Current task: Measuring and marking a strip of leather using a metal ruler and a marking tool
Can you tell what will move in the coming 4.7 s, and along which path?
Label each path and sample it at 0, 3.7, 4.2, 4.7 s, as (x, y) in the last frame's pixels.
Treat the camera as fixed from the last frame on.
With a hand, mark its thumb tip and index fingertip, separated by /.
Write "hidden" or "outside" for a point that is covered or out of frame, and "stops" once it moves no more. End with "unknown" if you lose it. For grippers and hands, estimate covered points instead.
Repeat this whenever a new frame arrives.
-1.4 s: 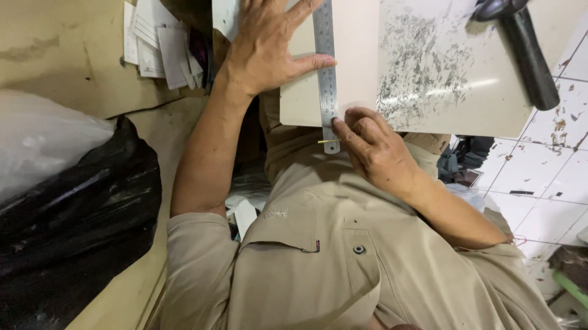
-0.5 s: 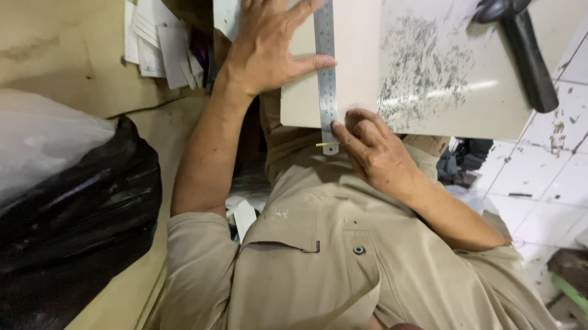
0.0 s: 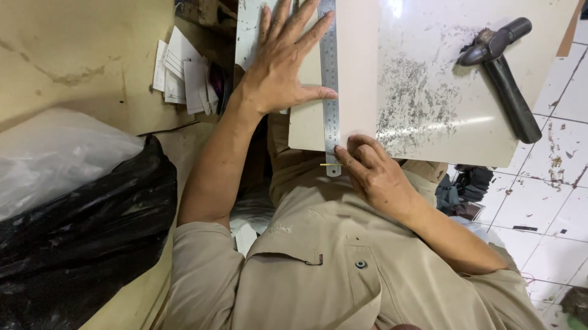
steel ruler: (329, 66) (327, 69) (328, 73) (328, 78)
thin brass marking tool: (347, 165) hidden (351, 130) (361, 160)
left hand: (338, 96)/(330, 15) (333, 119)/(328, 49) unknown

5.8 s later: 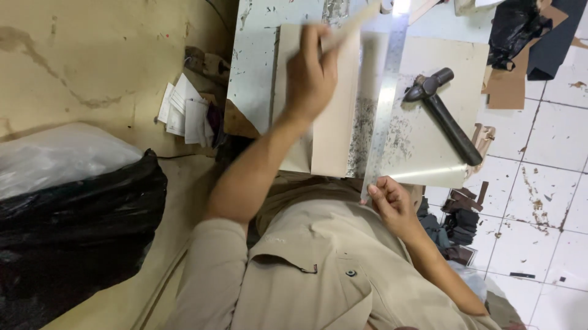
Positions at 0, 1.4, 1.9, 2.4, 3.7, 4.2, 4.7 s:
steel ruler: (388, 93) (351, 98) (372, 95) (320, 106) (324, 102) (324, 100) (329, 99)
pale pink leather strip: (340, 82) hidden (320, 79) (324, 80) (330, 84) (324, 86) (324, 86)
right hand: (372, 189)/(373, 194) (364, 185)/(376, 197) (375, 187)/(373, 193) (357, 199)/(367, 207) (355, 188)/(355, 193) (344, 204)/(363, 180) (349, 190)/(354, 170)

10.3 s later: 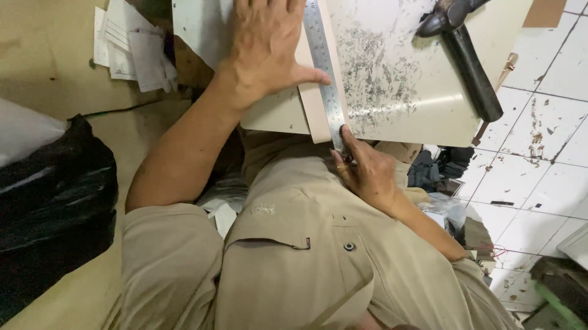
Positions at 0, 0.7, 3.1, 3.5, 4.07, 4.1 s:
steel ruler: (320, 46) (317, 35) hidden (322, 48) (271, 146) (270, 150)
thin brass marking tool: hidden outside (363, 142) (375, 153) (392, 167) (390, 164)
right hand: (334, 152)/(345, 129) outside (376, 145)/(364, 142) (368, 150)/(360, 149) (374, 165)/(375, 170) (374, 161)/(373, 166)

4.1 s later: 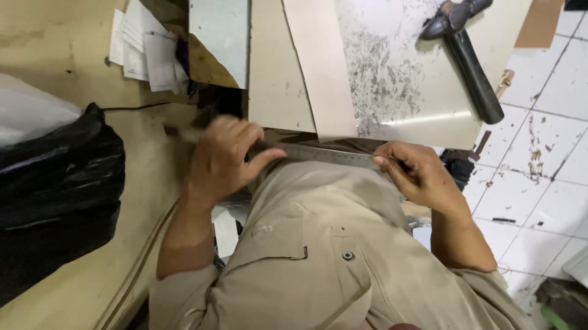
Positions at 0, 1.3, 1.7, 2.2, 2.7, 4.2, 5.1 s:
steel ruler: (276, 148) (266, 147) (261, 143) (261, 144) (260, 145) (259, 144) (256, 128)
thin brass marking tool: (393, 164) (463, 122) (456, 120) (446, 112) (446, 107) (353, 141) (408, 110)
left hand: (285, 156)/(258, 142) (247, 153)/(244, 154) (253, 145)/(240, 153) (255, 145)/(240, 154) (255, 145)/(240, 153) (256, 140)/(240, 153) (251, 125)/(237, 140)
right hand: (377, 161)/(376, 166) (452, 110)/(433, 122) (486, 103)/(445, 111) (423, 107)/(429, 104) (422, 104)/(426, 105) (334, 138)/(337, 139) (382, 105)/(392, 107)

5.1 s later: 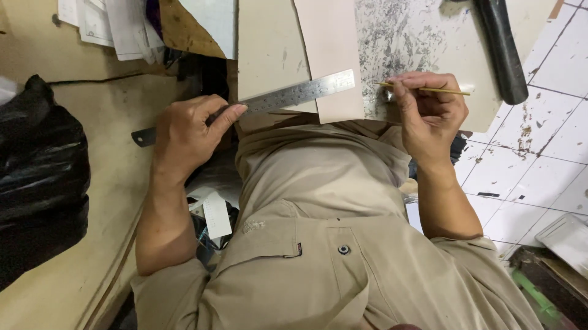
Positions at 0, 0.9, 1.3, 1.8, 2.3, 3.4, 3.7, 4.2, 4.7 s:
steel ruler: (246, 108) (247, 107) (246, 106) (242, 107) (244, 108) (222, 7) outside outside outside
thin brass marking tool: (425, 89) (420, 92) (370, 106) (356, 108) (355, 107) (431, 57) (425, 55) (424, 57) (424, 51)
left hand: (241, 104)/(225, 122) (241, 103)/(222, 119) (241, 102)/(221, 119) (241, 102)/(220, 120) (242, 103)/(222, 119) (210, 11)/(188, 38) outside/(187, 8) outside outside
right hand: (395, 82)/(406, 85) (391, 86)/(402, 87) (344, 104)/(353, 103) (333, 104)/(338, 104) (331, 105)/(336, 104) (403, 51)/(409, 49) (399, 51)/(405, 51) (398, 53)/(402, 56) (396, 48)/(402, 49)

